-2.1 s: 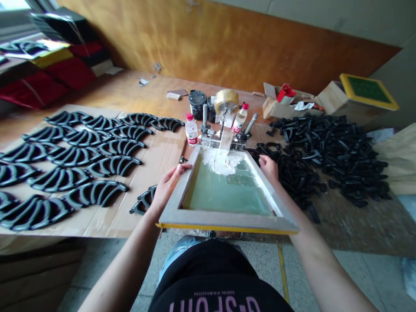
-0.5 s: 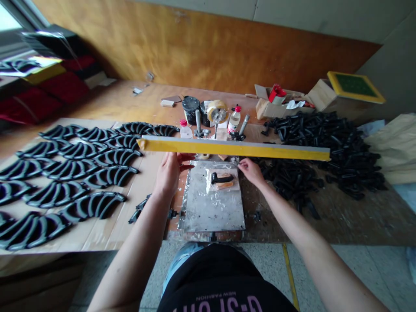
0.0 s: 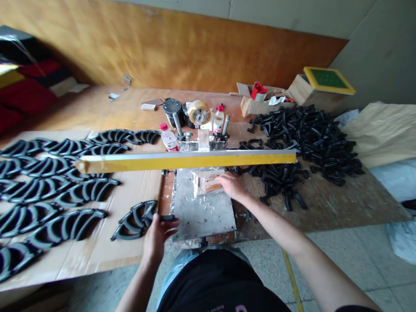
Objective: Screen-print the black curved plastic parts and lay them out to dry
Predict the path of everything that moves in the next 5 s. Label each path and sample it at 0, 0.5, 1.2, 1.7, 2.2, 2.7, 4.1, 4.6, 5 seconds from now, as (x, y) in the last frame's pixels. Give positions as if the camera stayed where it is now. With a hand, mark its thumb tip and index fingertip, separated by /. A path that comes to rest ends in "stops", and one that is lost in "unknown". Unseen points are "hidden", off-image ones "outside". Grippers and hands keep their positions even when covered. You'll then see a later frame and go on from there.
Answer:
aluminium screen-printing frame with green mesh: (195, 159) (195, 159) (201, 197) (204, 200) (203, 202) (205, 183) (200, 148) stops
small wooden squeegee: (203, 140) (203, 140) (203, 140) (203, 175) (206, 188) (208, 141) stops
nested bunch of black curved parts: (135, 220) (135, 220) (135, 220) (135, 220) (135, 220) (135, 220) (101, 229) (98, 227) (93, 226)
black curved plastic part: (167, 218) (114, 245) (102, 252) (102, 252) (102, 252) (102, 252) (83, 255) (68, 259) (62, 261)
left hand: (160, 215)/(171, 219) (129, 234)/(126, 248) (153, 181)/(168, 180) (175, 199)/(174, 193) (174, 199)/(174, 193) (144, 169)/(163, 166) (108, 245)/(122, 255) (127, 231)/(123, 225) (122, 230)/(116, 226)
right hand: (221, 182)/(214, 182) (234, 172)/(231, 169) (233, 164)/(229, 160) (205, 177)/(204, 177) (206, 188)/(203, 188) (231, 142)/(230, 139) (136, 217)/(138, 210) (139, 209)/(142, 204) (136, 213)/(137, 206)

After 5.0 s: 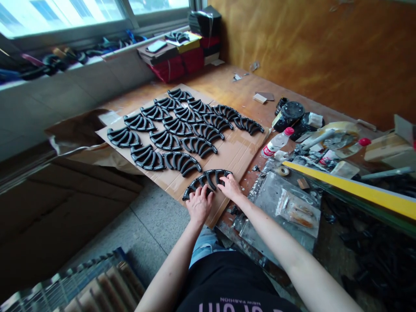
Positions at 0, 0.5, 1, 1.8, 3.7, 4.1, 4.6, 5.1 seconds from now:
aluminium screen-printing frame with green mesh: (356, 192) (356, 192) (356, 192) (356, 192) (356, 192) (356, 192) (343, 233) (292, 232)
small wooden squeegee: (337, 176) (337, 176) (337, 176) (337, 176) (337, 176) (337, 176) (337, 176) (324, 196)
nested bunch of black curved parts: (207, 181) (205, 178) (204, 177) (236, 142) (244, 137) stops
black curved plastic part: hidden hidden hidden (197, 182) (234, 187) stops
black curved plastic part: hidden hidden hidden hidden outside (354, 238) hidden hidden
left hand: (211, 194)/(206, 186) (209, 189)/(203, 182) (201, 195)/(198, 187) (211, 193)/(212, 186) (235, 203)/(228, 189) (268, 186)/(259, 173) (305, 184)/(299, 183) (270, 206)/(261, 193)
right hand: (218, 185)/(220, 180) (215, 185)/(216, 176) (205, 194)/(204, 182) (229, 155)/(232, 149) (363, 269)/(363, 259) (299, 216)/(293, 208) unknown

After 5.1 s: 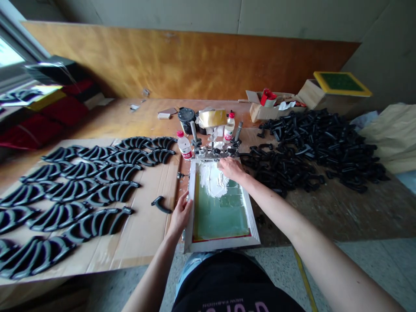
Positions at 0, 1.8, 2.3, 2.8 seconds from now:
aluminium screen-printing frame with green mesh: (220, 205) (220, 163) (220, 163) (221, 206)
small wooden squeegee: (222, 165) (221, 149) stops
black curved plastic part: hidden (272, 195) (224, 187) hidden
right hand: (219, 169)/(220, 167) (269, 188)/(262, 187) (227, 190)/(224, 187) unknown

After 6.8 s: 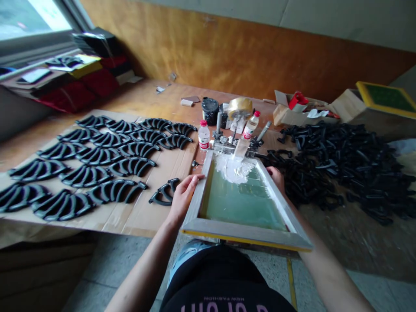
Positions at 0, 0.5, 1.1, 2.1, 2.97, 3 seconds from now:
aluminium screen-printing frame with green mesh: (239, 198) (252, 182) (234, 202) (230, 197) (253, 167) (260, 159)
small wooden squeegee: (241, 148) (241, 148) (241, 148) (233, 177) (242, 140) (242, 140)
left hand: (199, 177)/(204, 179) (196, 160)/(207, 161) (200, 184)/(205, 185) (204, 191)/(202, 186) (201, 152)/(207, 149) (202, 149)/(207, 146)

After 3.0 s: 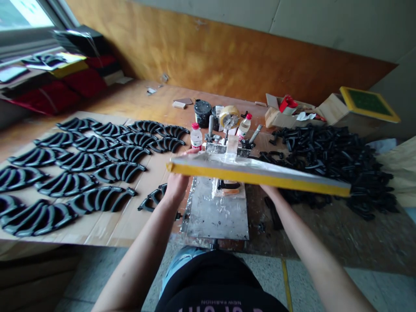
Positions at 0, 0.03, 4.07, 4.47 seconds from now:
aluminium screen-printing frame with green mesh: (244, 171) (250, 163) (244, 168) (244, 168)
clear bottle with red cap and label: (196, 136) (196, 136) hidden (213, 212)
right hand: (255, 169)/(254, 168) (251, 173)/(250, 172) (248, 198)/(245, 204) (241, 201)/(239, 209)

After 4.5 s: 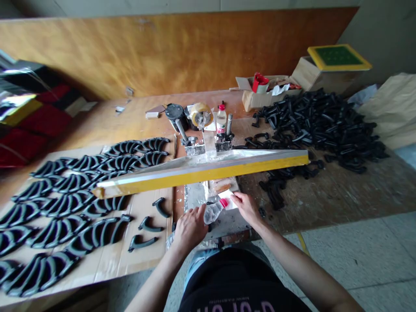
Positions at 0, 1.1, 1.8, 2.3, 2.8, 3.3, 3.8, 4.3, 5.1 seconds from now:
clear bottle with red cap and label: (212, 212) hidden hidden (176, 143) stops
white wiping tissue: (228, 199) (228, 205) (217, 207) (210, 208) (214, 209) hidden hidden hidden hidden
black curved plastic part: (210, 215) (210, 215) (207, 216) (205, 217) (208, 216) (210, 212) (226, 199) (242, 187) (217, 183)
right hand: (230, 196)/(231, 204) (230, 199)/(229, 201) (237, 203)/(232, 200) (213, 213)/(203, 207) (219, 214)/(210, 210) (251, 156)/(247, 156) (238, 154)/(235, 150) (253, 177)/(247, 172) (222, 186)/(217, 182)

